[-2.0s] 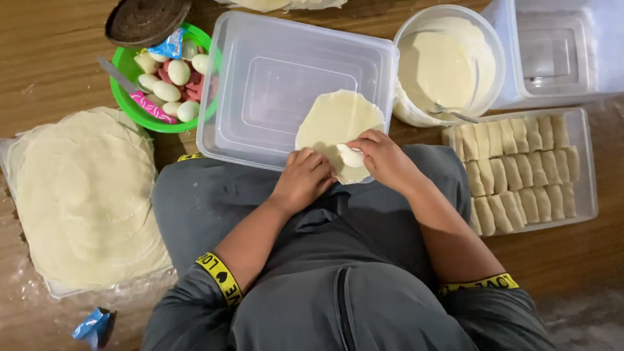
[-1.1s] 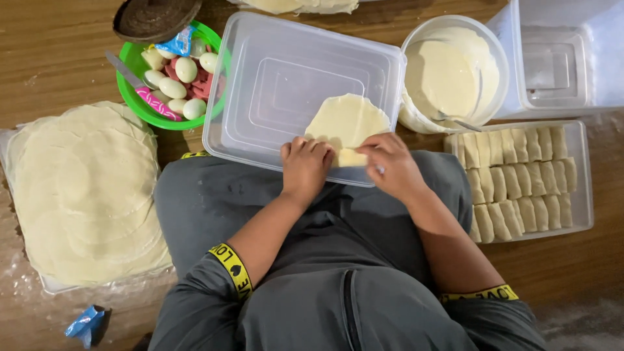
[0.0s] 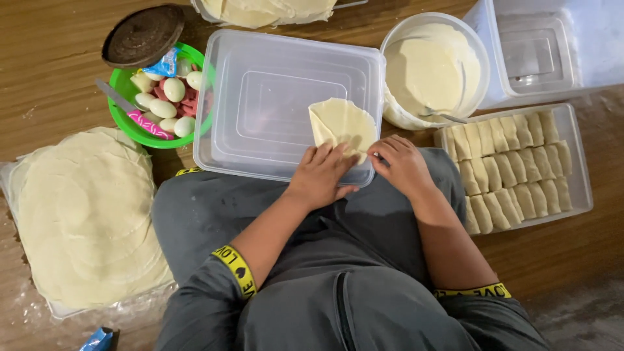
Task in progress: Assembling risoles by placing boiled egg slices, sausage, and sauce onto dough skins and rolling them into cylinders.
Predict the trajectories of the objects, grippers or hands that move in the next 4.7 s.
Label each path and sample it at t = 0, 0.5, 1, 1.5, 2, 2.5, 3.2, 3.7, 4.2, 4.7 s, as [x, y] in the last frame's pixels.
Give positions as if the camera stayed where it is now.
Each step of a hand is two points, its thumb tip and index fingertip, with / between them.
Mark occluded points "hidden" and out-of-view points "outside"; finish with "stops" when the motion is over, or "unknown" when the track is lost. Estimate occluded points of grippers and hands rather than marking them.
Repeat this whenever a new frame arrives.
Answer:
filled dough skin (risole roll): [342, 130] [331, 133] [331, 133] [333, 129] [331, 129] [335, 118] [339, 108] [351, 134] [440, 159] [552, 204]
left hand: [356, 189]/[355, 157] [318, 148]/[315, 142] [345, 177]/[341, 150] [330, 166]/[333, 151] [326, 163]/[324, 141] [326, 140]/[324, 123] [325, 120]/[327, 105] [299, 118]/[357, 114] [422, 186]/[426, 154] [344, 197]/[348, 185]
right hand: [371, 154]/[371, 152] [349, 161]/[351, 158] [350, 145]/[347, 139] [347, 164]/[347, 145] [343, 153]/[343, 142] [348, 136]/[347, 119] [358, 115]/[349, 99] [360, 165]/[354, 104] [445, 167]/[444, 140] [545, 220]/[544, 208]

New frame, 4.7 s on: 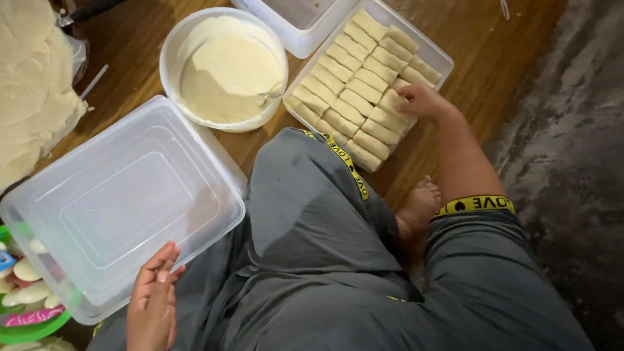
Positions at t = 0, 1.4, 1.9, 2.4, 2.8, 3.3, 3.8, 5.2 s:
left hand: [164, 272]/[171, 250] outside outside outside outside outside outside outside
right hand: [405, 109]/[400, 97] [199, 92]/[201, 73] outside outside outside outside outside outside

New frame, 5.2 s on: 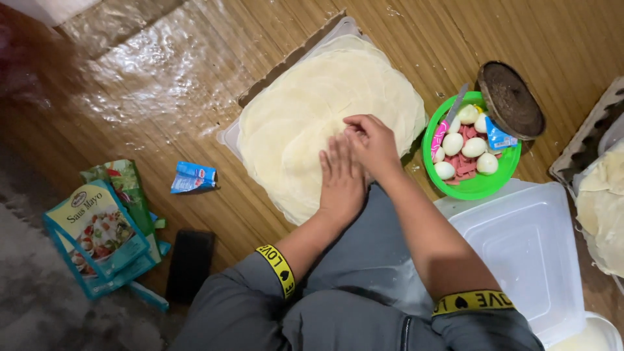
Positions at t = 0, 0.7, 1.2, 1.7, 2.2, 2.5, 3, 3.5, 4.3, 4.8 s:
thin round dough skin: hidden hidden hidden hidden [379, 159] [376, 161] [344, 166] [455, 315] [488, 331] [496, 347]
left hand: [366, 174]/[353, 145] [334, 169]/[331, 160] [432, 123]/[437, 122] [433, 125]/[440, 118] [436, 137]/[427, 130] [415, 151]/[416, 149] [368, 194]/[371, 189] [564, 347]/[544, 349] outside [463, 236]/[485, 222]
right hand: [345, 134]/[343, 122] [381, 142]/[386, 134] [426, 150]/[432, 146] [426, 145]/[431, 141] [425, 160]/[433, 151] [403, 181]/[413, 173] [379, 215]/[380, 204] outside outside [530, 350]/[540, 342]

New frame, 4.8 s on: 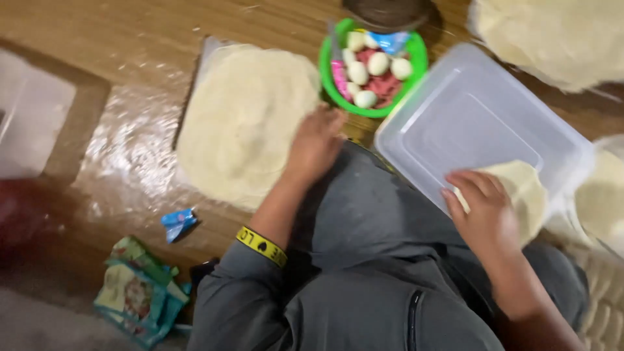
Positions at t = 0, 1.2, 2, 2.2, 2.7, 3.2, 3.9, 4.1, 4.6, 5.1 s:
thin round dough skin: hidden [275, 126] [263, 140] [269, 137] [272, 135] [270, 136] stops
left hand: [340, 140]/[342, 115] [261, 110]/[262, 110] [302, 160]/[282, 152] [282, 155]/[282, 154] [276, 153]/[276, 150] [290, 159]/[274, 141] [290, 161]/[277, 138] [282, 162]/[274, 138] [274, 164]/[269, 139] [268, 153]/[263, 140]
right hand: [447, 192]/[449, 178] [298, 124]/[297, 113] [282, 135]/[280, 134] [301, 129]/[295, 124] [294, 162]/[299, 151] [297, 163]/[296, 154] [295, 149]/[301, 147] [305, 149]/[297, 152] [302, 148]/[296, 139] [297, 138]/[288, 140]

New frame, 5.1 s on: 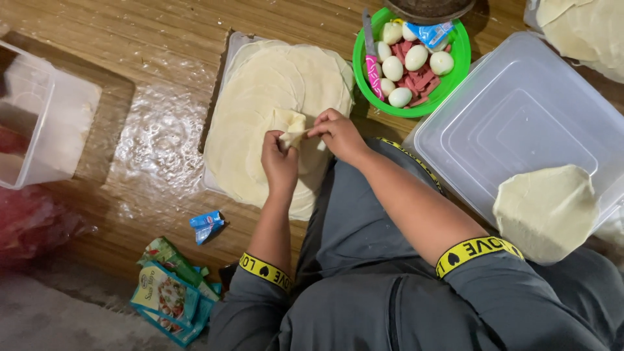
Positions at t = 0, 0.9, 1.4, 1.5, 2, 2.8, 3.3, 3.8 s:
thin round dough skin: [289, 131] [294, 133] [234, 116] [204, 116] [368, 140] [521, 106] [482, 129] [482, 129]
left hand: [290, 150]/[286, 137] [276, 134]/[285, 111] [214, 99]/[231, 91] [184, 93]/[202, 75] [336, 130]/[346, 134] [491, 122]/[481, 116] [335, 128]/[334, 108] [289, 110]/[290, 98]
right hand: [321, 135]/[311, 137] [312, 138]/[305, 129] [234, 111]/[241, 103] [206, 105]/[206, 97] [410, 135]/[409, 137] [535, 155]/[540, 154] [427, 182]/[430, 176] [313, 115]/[311, 96]

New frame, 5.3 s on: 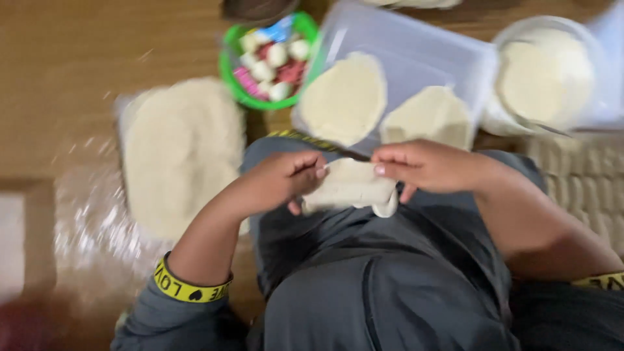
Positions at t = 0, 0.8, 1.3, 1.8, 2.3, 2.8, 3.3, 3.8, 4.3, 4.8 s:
thin round dough skin: [349, 187] [453, 86] [399, 94] stops
left hand: [320, 171]/[323, 180] [414, 128]/[421, 118] [229, 158]/[210, 145] [210, 186]/[180, 180] [195, 203]/[176, 197] [197, 213]/[193, 211] [167, 236]/[158, 238] [233, 215]/[197, 222] [208, 206]/[179, 205] [182, 193]/[180, 194]
right hand: [385, 169]/[368, 170] [448, 141]/[453, 124] [330, 133]/[325, 120] [191, 179]/[174, 168] [166, 196]/[164, 194] [197, 199]/[194, 198] [171, 199]/[162, 199] [227, 144]/[219, 125] [220, 148]/[210, 141] [188, 181]/[172, 176]

